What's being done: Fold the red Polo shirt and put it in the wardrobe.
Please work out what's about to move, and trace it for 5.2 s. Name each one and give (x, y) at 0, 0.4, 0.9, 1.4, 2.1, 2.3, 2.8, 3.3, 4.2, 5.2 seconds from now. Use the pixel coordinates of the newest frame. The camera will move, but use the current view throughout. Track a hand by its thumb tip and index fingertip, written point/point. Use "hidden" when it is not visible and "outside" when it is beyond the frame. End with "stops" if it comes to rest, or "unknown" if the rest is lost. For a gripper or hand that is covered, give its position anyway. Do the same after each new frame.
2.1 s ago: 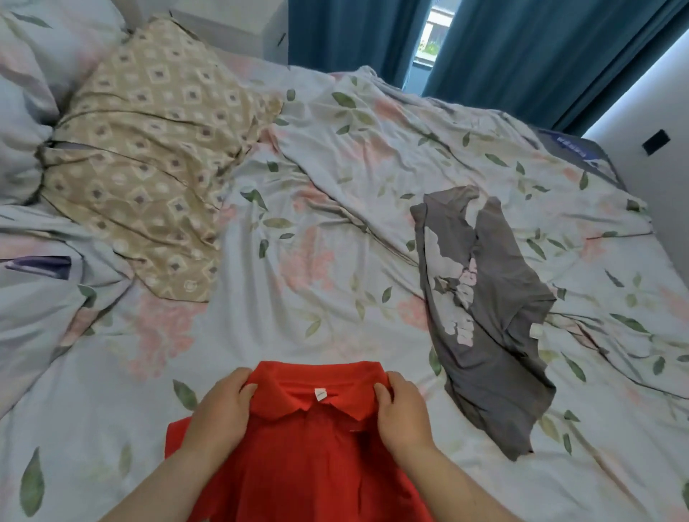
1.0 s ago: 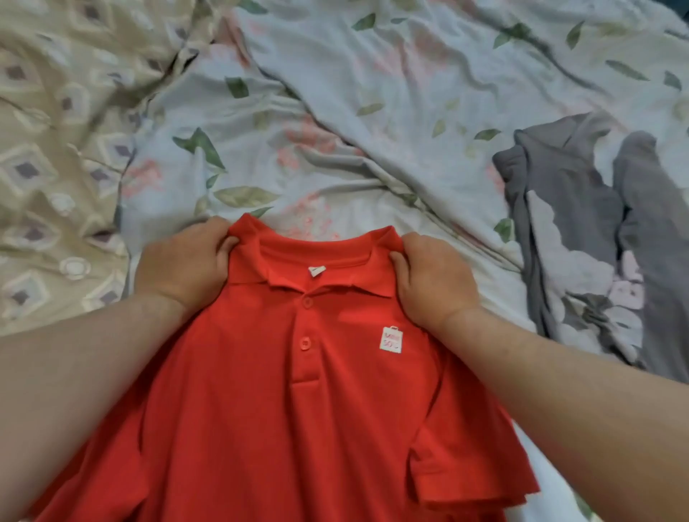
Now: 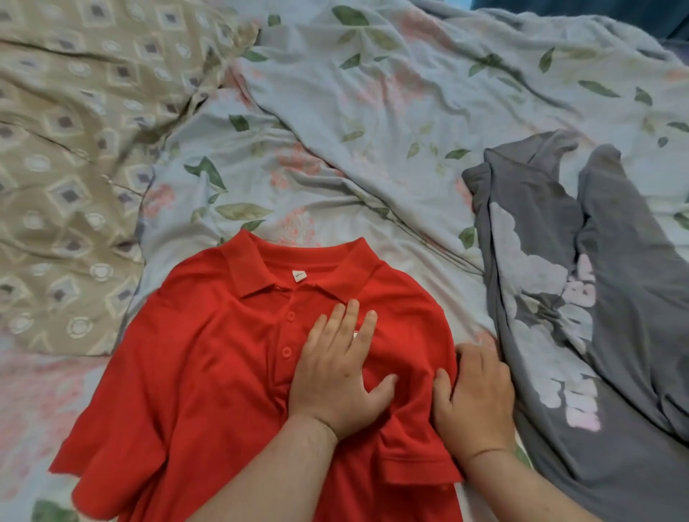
red polo shirt: (280, 441) (282, 459) (297, 451) (293, 450) (303, 491) (264, 493) (279, 464) (263, 435) outside outside
left hand: (389, 380)/(367, 320) (392, 382)/(365, 319) (402, 395)/(366, 318) (400, 392)/(367, 320) (368, 379)/(357, 326) (129, 425)/(119, 388) (114, 427)/(103, 447) (45, 370)/(47, 395) outside outside
right hand: (441, 372)/(453, 361) (444, 422)/(474, 460) (554, 332)/(545, 358) (533, 365)/(524, 355) (429, 400)/(428, 314) (318, 397)/(305, 349) (160, 407)/(196, 338) (158, 416)/(190, 351) outside outside

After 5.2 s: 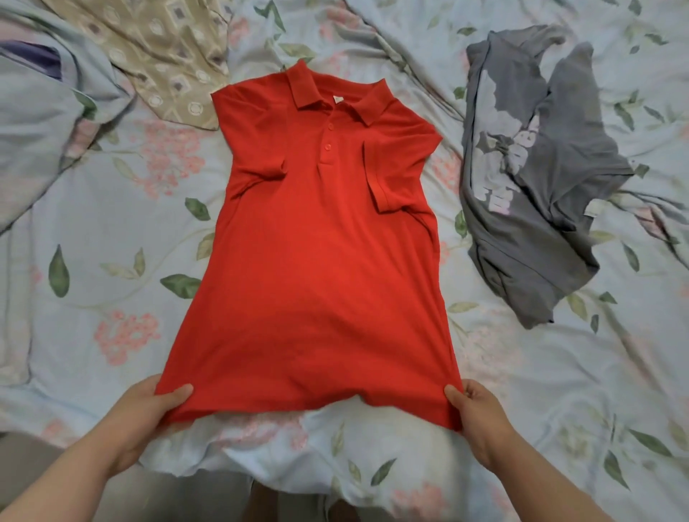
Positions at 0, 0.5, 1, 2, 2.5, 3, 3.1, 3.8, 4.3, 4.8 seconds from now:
red polo shirt: (326, 264) (323, 275) (328, 228) (320, 347) (318, 264) (315, 271) (316, 269) (322, 268) (319, 324) (320, 291)
left hand: (194, 389)/(196, 387) (132, 416)/(131, 378) (141, 281)/(152, 284) (198, 411)/(196, 424) (164, 157)/(173, 163) (230, 341)/(224, 341) (239, 371)/(228, 346) (127, 241)/(157, 253) (181, 214)/(200, 221) (292, 272)/(278, 236)
right hand: (444, 389)/(446, 400) (465, 420)/(470, 428) (478, 290)/(472, 287) (447, 424)/(443, 424) (447, 176)/(438, 179) (416, 338)/(426, 316) (418, 365)/(429, 323) (499, 265)/(489, 254) (453, 236)/(448, 232) (419, 272)/(425, 283)

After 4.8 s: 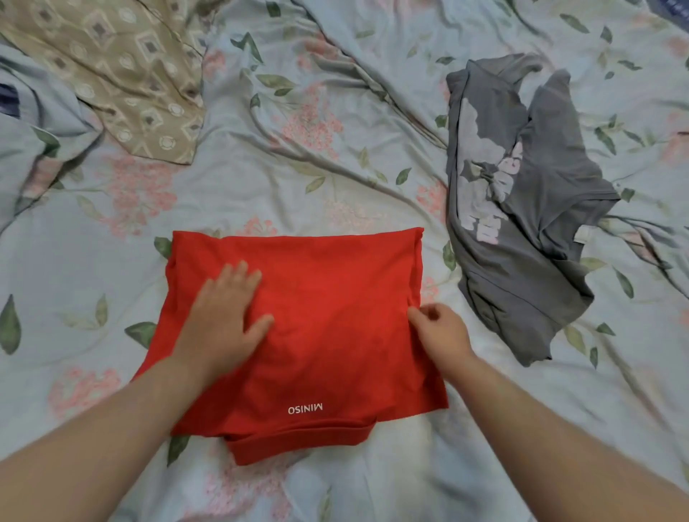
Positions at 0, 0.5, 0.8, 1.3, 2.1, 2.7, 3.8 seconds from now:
red polo shirt: (301, 334) (283, 328) (268, 338) (211, 333) (231, 421) (212, 357) outside
left hand: (270, 316)/(256, 275) (432, 294)/(387, 270) (321, 266)/(319, 265) (148, 340)/(144, 341) (183, 503)/(181, 495) (153, 335)/(143, 318) outside
right hand: (408, 309)/(414, 320) (385, 374)/(381, 355) (305, 370)/(314, 310) (201, 382)/(204, 360) (283, 495)/(286, 475) (278, 324)/(285, 330) unknown

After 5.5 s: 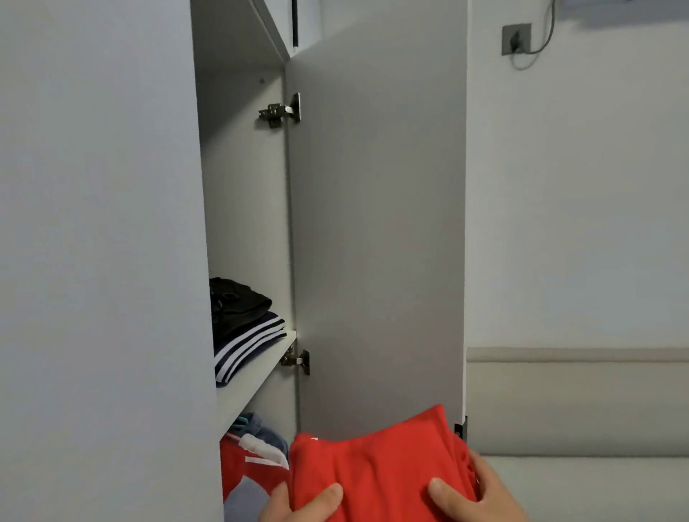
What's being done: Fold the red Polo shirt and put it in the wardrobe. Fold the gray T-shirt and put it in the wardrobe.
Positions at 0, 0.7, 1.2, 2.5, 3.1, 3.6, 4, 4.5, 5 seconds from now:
red polo shirt: (382, 479) (301, 317) (214, 272) (197, 290) (197, 290) hidden hidden hidden hidden
left hand: (338, 481)/(319, 461) (266, 313)/(248, 299) (185, 282)/(151, 271) (286, 354)/(266, 326) (356, 423)/(345, 377) unknown
right hand: (420, 494)/(438, 447) (320, 309)/(330, 282) (232, 258)/(232, 245) (286, 332)/(288, 298) (425, 476)/(420, 417) unknown

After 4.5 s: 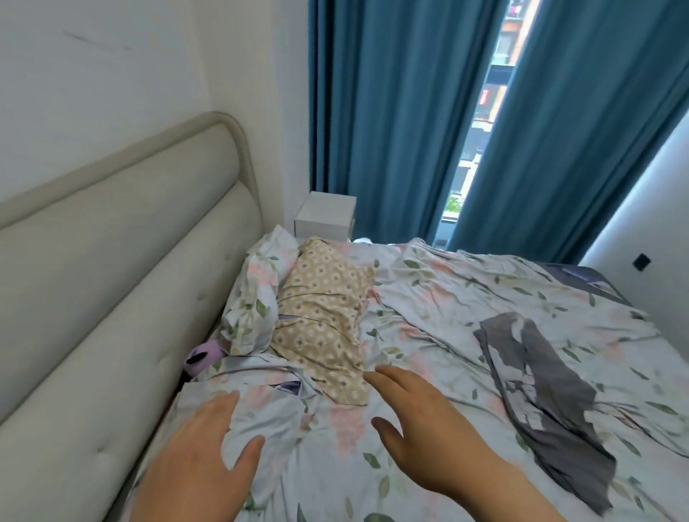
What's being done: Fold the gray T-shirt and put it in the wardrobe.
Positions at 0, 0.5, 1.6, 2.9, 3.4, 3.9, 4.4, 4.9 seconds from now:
gray printed T-shirt: (544, 398) (544, 398) (544, 398) (579, 489) (585, 491) (594, 501) (659, 515) outside
left hand: (269, 438)/(242, 404) (357, 472)/(343, 433) (598, 501)/(576, 484) (593, 516)/(575, 486) (609, 490)/(639, 481) outside (656, 483)/(652, 480) outside
right hand: (370, 414)/(359, 365) (473, 468)/(469, 413) (667, 500)/(658, 483) outside outside outside outside outside

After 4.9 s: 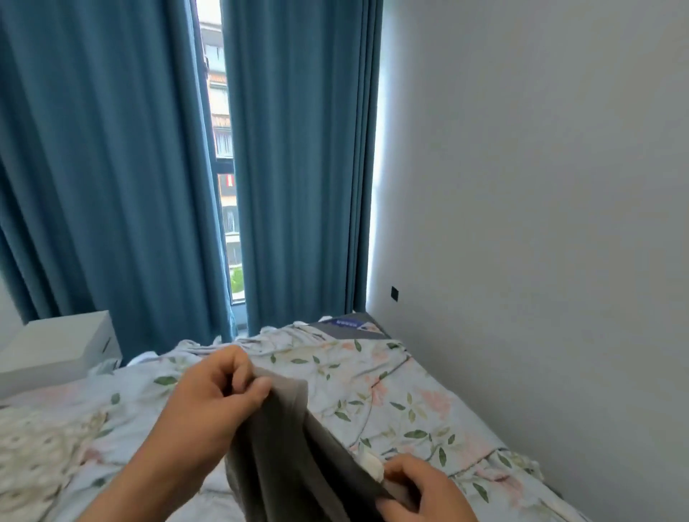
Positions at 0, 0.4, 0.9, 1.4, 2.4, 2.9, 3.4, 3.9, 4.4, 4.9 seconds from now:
gray printed T-shirt: (296, 468) (143, 398) outside outside (171, 415) outside outside outside outside outside
left hand: (276, 384)/(237, 397) (27, 67)/outside unknown
right hand: (372, 498)/(358, 484) (379, 451)/(366, 455) (95, 448)/(120, 336) (140, 415)/(141, 412) (349, 151)/(369, 182) (398, 355)/(444, 397) outside outside (309, 512)/(317, 513) (305, 485)/(311, 489)

